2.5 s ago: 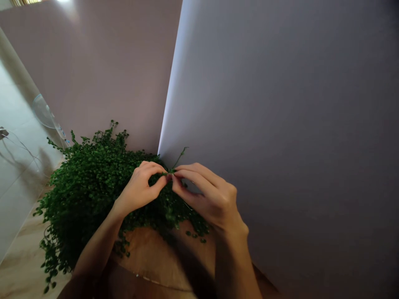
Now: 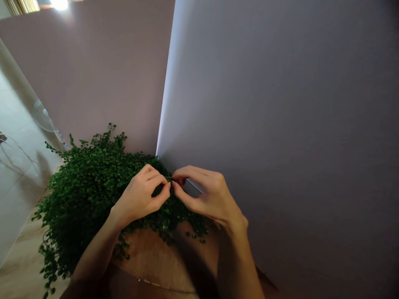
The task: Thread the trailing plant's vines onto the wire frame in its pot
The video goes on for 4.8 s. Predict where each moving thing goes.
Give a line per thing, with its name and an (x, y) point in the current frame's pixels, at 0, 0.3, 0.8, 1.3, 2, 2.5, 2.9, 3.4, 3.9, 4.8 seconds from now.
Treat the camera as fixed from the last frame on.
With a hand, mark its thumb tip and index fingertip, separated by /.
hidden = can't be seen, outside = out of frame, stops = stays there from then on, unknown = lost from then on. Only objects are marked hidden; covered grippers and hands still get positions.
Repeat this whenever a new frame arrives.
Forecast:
green leafy vine sprig: (171, 184) (172, 184) (167, 183) (166, 183) (164, 188) (159, 179) (160, 179) (161, 181) (163, 177) (155, 180)
left hand: (169, 185)/(169, 191) (168, 184)/(168, 192) (164, 174)/(163, 180) (166, 173)/(158, 179) (168, 184)/(157, 193) (161, 170)/(153, 179) (161, 171)/(152, 180) (162, 172)/(153, 182) (170, 182)/(156, 191) (156, 168)/(151, 177)
right hand: (178, 183)/(175, 184) (179, 179)/(176, 181) (188, 171)/(190, 173) (186, 183)/(180, 184) (205, 165)/(205, 167) (182, 183)/(167, 177) (178, 181)/(170, 180) (179, 181)/(170, 179) (187, 169)/(185, 168) (177, 180)/(169, 181)

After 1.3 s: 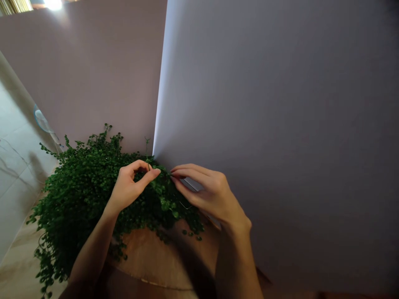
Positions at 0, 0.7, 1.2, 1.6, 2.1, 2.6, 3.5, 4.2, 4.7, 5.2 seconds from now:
green leafy vine sprig: (160, 179) (157, 184) (153, 176) (154, 177) (155, 178) (156, 174) (149, 177) (154, 176) (149, 182) (150, 177)
left hand: (159, 170)/(152, 176) (161, 181)/(151, 190) (154, 167)/(148, 176) (154, 168)/(146, 177) (155, 169)/(147, 179) (163, 178)/(150, 188) (149, 165)/(146, 174) (156, 173)/(147, 185) (150, 171)/(143, 183) (150, 167)/(145, 177)
right hand: (179, 179)/(173, 180) (198, 161)/(197, 163) (175, 180)/(161, 174) (171, 177)/(164, 177) (173, 178)/(163, 176) (180, 166)/(177, 165) (170, 176)/(163, 178) (182, 169)/(177, 171) (193, 164)/(196, 165) (165, 183)/(166, 180)

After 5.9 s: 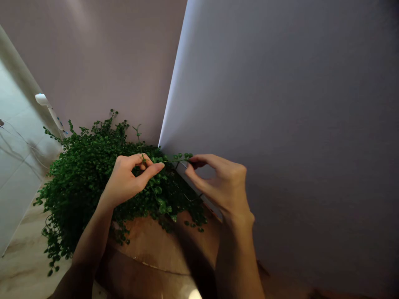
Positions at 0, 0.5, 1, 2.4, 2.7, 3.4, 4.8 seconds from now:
green leafy vine sprig: (159, 169) (162, 169) (163, 168) (156, 167) (162, 170) (159, 168) (122, 205)
left hand: (163, 165)/(153, 175) (168, 172)/(156, 180) (171, 173)/(158, 181) (158, 161)/(147, 174) (166, 173)/(149, 185) (159, 169)/(147, 180) (124, 194)/(112, 204)
right hand: (191, 165)/(189, 163) (191, 163)/(186, 160) (193, 163)/(187, 163) (193, 164)/(192, 166) (196, 158)/(195, 160) (192, 154)/(189, 156) (166, 190)/(166, 182)

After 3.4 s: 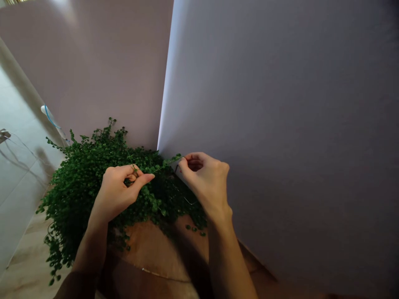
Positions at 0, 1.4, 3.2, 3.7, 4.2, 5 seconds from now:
green leafy vine sprig: (153, 174) (115, 210) hidden (147, 181) (146, 187) (152, 197)
left hand: (151, 175)/(140, 186) (116, 200)/(107, 210) unknown
right hand: (183, 159)/(182, 161) (162, 195)/(162, 187) (185, 165)/(188, 171) (179, 178)/(177, 171) (178, 198)/(186, 187) (213, 193)/(215, 183)

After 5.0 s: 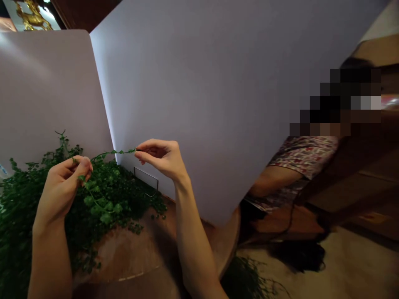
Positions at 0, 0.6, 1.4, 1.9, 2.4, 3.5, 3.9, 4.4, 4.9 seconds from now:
green leafy vine sprig: (95, 173) (117, 185) (91, 170) (101, 176) (101, 173) (98, 174) (103, 174) (102, 176) (108, 181)
left hand: (92, 159)/(91, 170) (116, 184)/(113, 192) (81, 163)/(81, 184) (97, 161)/(96, 185) (95, 162)/(95, 184) (96, 163)/(95, 186) (97, 164)/(96, 189) (97, 166)/(97, 191) (105, 173)/(101, 198)
right hand: (134, 155)/(138, 152) (143, 146)/(147, 146) (135, 159)/(141, 161) (127, 168)/(127, 156) (130, 159)/(135, 153) (130, 162)/(133, 152) (134, 157)/(137, 157) (138, 158)/(135, 161) (144, 150)/(143, 151)

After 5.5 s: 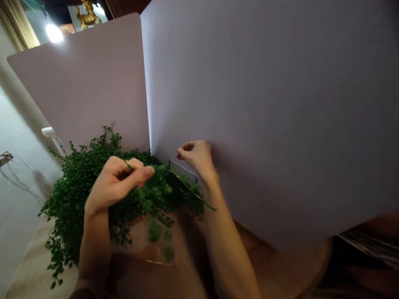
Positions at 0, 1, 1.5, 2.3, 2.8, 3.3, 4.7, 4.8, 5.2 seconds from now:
green leafy vine sprig: (157, 184) (144, 164) (149, 163) (154, 164) (152, 164) stops
left hand: (154, 165)/(134, 187) (141, 144)/(134, 168) (147, 143)/(140, 169) (151, 146)/(144, 169) (153, 146)/(145, 170) (153, 148)/(144, 171) (144, 142)/(137, 168) (144, 143)/(137, 168) (146, 144)/(139, 169)
right hand: (178, 151)/(177, 155) (173, 161)/(184, 144) (173, 152)/(178, 147) (178, 167)/(186, 153) (180, 151)/(188, 150) (180, 143)/(187, 134) (166, 157)/(166, 148) (167, 158)/(168, 151) (167, 155)/(168, 151)

